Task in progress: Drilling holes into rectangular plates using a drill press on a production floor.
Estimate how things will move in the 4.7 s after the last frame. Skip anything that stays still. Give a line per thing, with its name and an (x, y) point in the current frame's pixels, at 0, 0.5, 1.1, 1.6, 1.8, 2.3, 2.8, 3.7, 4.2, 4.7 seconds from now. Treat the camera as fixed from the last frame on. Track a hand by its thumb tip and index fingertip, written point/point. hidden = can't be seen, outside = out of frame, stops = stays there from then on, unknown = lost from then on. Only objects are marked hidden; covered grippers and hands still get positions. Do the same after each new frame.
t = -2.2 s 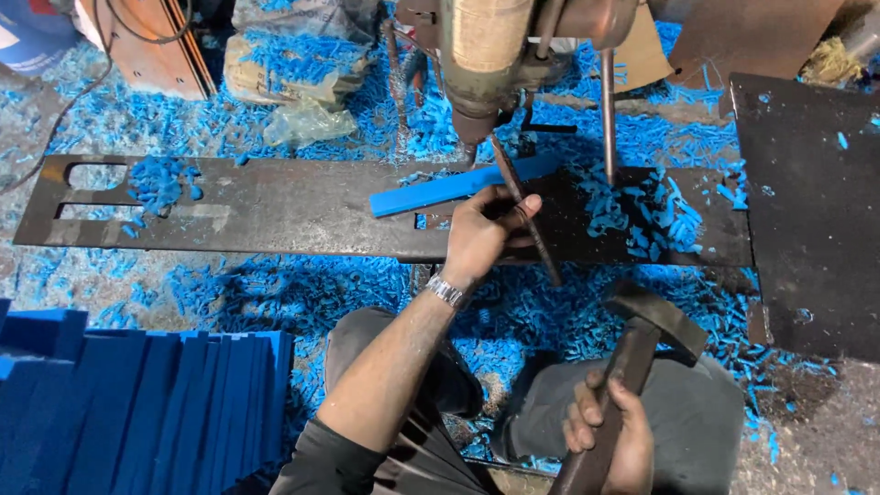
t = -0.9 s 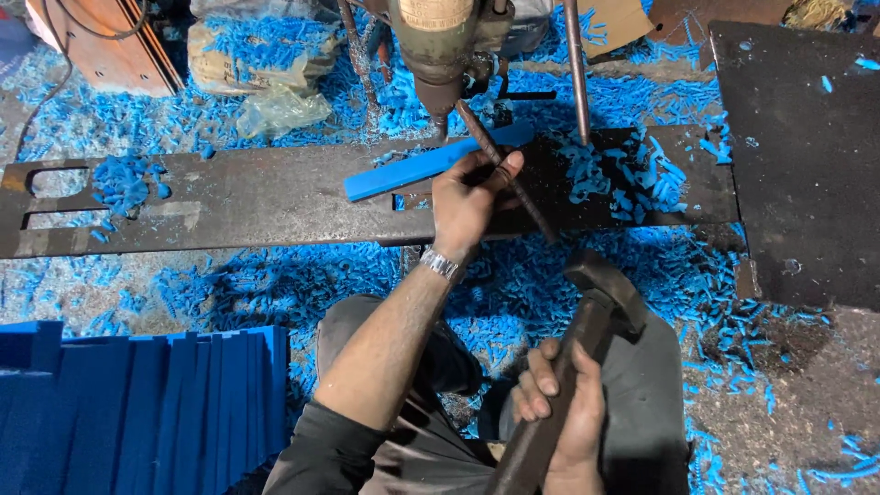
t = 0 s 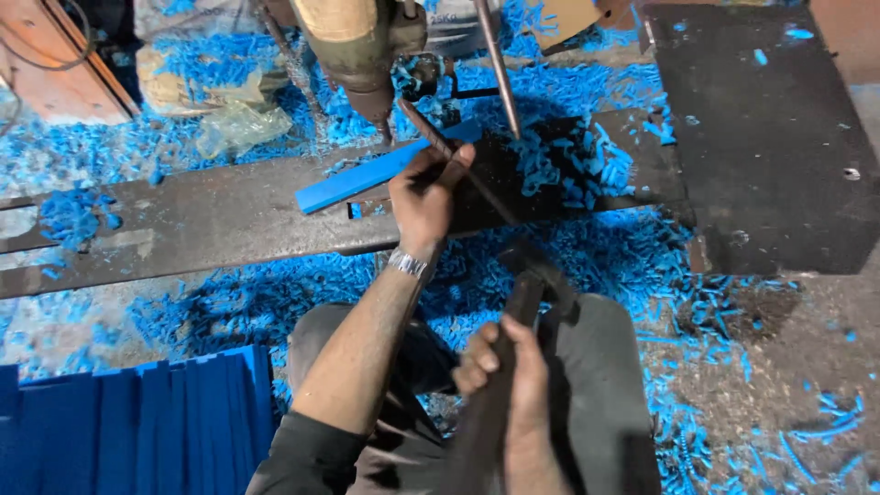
hammer with wooden handle: (509, 355) (594, 349) (538, 347) (544, 356) (529, 357) (564, 346) (509, 346) (590, 359) (553, 362) (556, 319)
pointed metal rod: (458, 162) (452, 159) (452, 157) (449, 150) (445, 151) (446, 162) (453, 162) (457, 165) (449, 166) (489, 167)
left hand: (466, 154)/(459, 163) (458, 149)/(449, 154) (459, 147)/(451, 153) (451, 137)/(447, 149) (443, 137)/(442, 141) (453, 152)/(446, 157) (458, 150)/(452, 158) (465, 157)/(459, 161) (457, 155)/(450, 160) (494, 157)/(484, 165)
right hand: (511, 324)/(497, 338) (615, 313)/(600, 322) (556, 325)/(538, 332) (573, 317)/(566, 322) (541, 319)/(527, 329) (580, 314)/(566, 322) (522, 315)/(503, 329) (604, 323)/(593, 334) (569, 324)/(554, 334) (553, 302)/(541, 320)

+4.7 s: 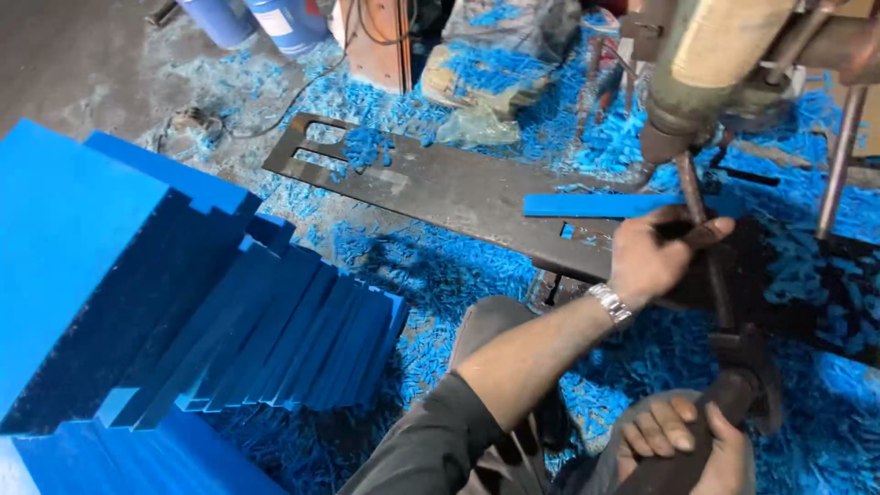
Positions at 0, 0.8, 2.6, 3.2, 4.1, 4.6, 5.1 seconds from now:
hammer with wooden handle: (712, 426) outside outside (748, 489) outside (692, 462) outside
pointed metal rod: (705, 239) (675, 212) (679, 208) (679, 231) (672, 213) (668, 205) (669, 222)
left hand: (722, 231)/(697, 235) (692, 204)/(677, 205) (692, 202)/(682, 206) (690, 223)/(673, 225) (683, 201)/(670, 209) (686, 202)/(679, 203) (680, 212)/(668, 218)
right hand: (715, 406)/(694, 418) outside outside/(780, 493) (790, 463)/(773, 468) outside (722, 435)/(703, 438) (801, 478)/(784, 478)

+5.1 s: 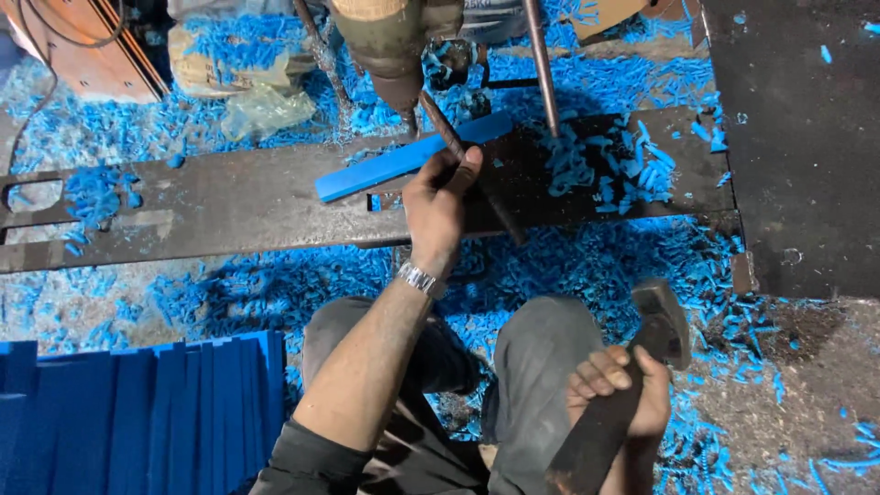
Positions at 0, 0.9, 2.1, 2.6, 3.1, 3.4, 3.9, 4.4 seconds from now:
hammer with wooden handle: (619, 388) (705, 421) (491, 326) (480, 286) (503, 275) (549, 329) outside outside
left hand: (474, 156)/(471, 162) (471, 150)/(466, 155) (449, 278)/(443, 279) (454, 258)/(448, 251) (482, 266)/(482, 276) (526, 297)/(533, 323) outside outside
right hand: (642, 352)/(628, 361) (720, 412)/(713, 415) (470, 323)/(486, 321) (466, 292)/(469, 284) (495, 275)/(502, 290) (549, 375)/(562, 392) outside outside

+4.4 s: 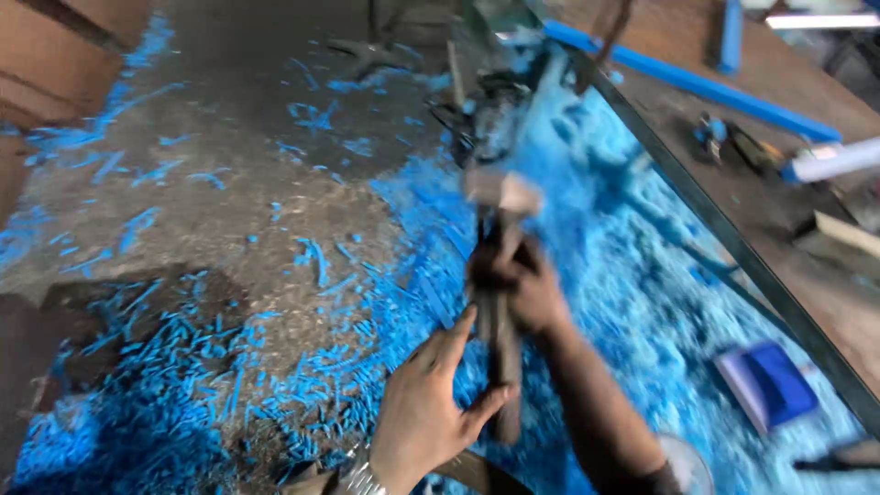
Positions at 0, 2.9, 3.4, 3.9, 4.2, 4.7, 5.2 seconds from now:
left hand: (514, 394)/(467, 315) outside outside unknown

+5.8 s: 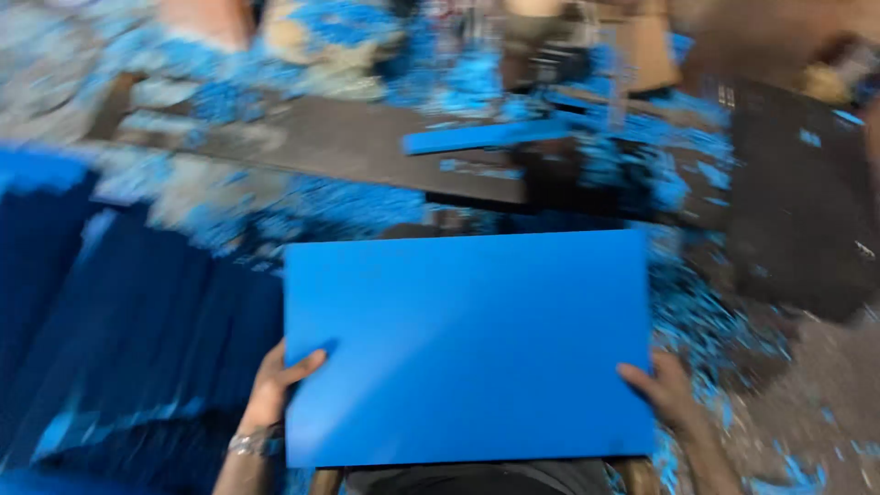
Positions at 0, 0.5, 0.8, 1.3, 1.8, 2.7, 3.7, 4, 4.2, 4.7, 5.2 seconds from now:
narrow blue plastic strip: (487, 136) (487, 136) (487, 136) (487, 136) (487, 136) (452, 178) (688, 159) (714, 155) (743, 160) (733, 169) (684, 190)
blue rectangular plastic plate: (467, 349) (452, 338) (533, 334) stops
left hand: (318, 360)/(320, 342) (338, 311)/(306, 293) (473, 323)/(462, 301) (777, 320)/(740, 326) (723, 318)/(720, 312) (409, 164)/(395, 142) (602, 220)/(590, 196) (652, 257)/(660, 230) (608, 187)/(593, 168) (643, 180)/(632, 165) (613, 239)/(626, 207)
right hand: (625, 369)/(631, 376) (758, 332)/(717, 341) (776, 303)/(757, 301) (739, 318)/(723, 323) (748, 352)/(741, 357) (496, 198)/(500, 184) (696, 201)/(705, 199) (727, 198)/(734, 195) (752, 210)/(761, 206) (741, 212)/(748, 210) (724, 230)/(725, 228)

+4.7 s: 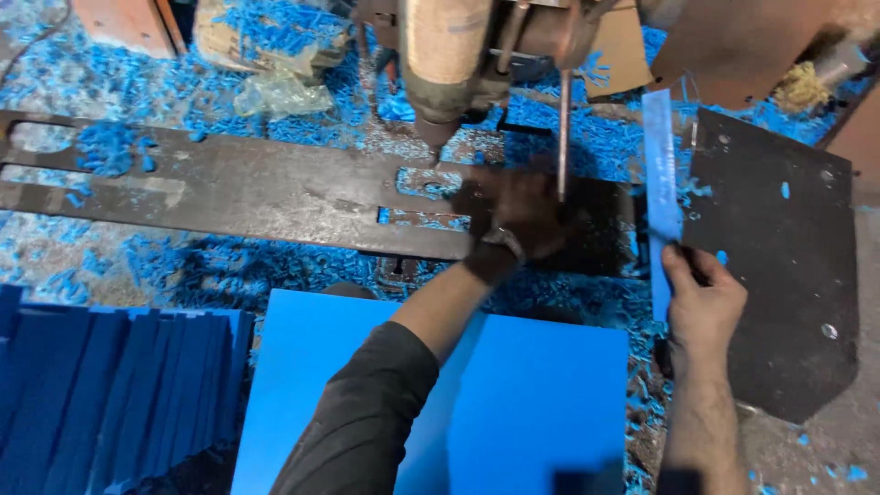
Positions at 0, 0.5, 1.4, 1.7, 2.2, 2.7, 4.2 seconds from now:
narrow blue plastic strip: (663, 206) (608, 231) (232, 325) hidden hidden hidden hidden
black template plate with holes: (770, 261) (770, 261) (770, 261) (770, 261) (770, 261) (728, 259) (775, 260)
left hand: (574, 210)/(564, 191) (533, 288)/(547, 251) (216, 375)/(199, 364) (256, 351)/(246, 347) (409, 285)/(404, 260) (629, 318)/(605, 295) (675, 281)/(640, 279)
right hand: (670, 257)/(680, 252) (648, 281)/(652, 275) (368, 220)/(385, 189) (424, 230)/(421, 208) (470, 266)/(476, 244) (797, 319)/(848, 345) (835, 321)/(825, 328)

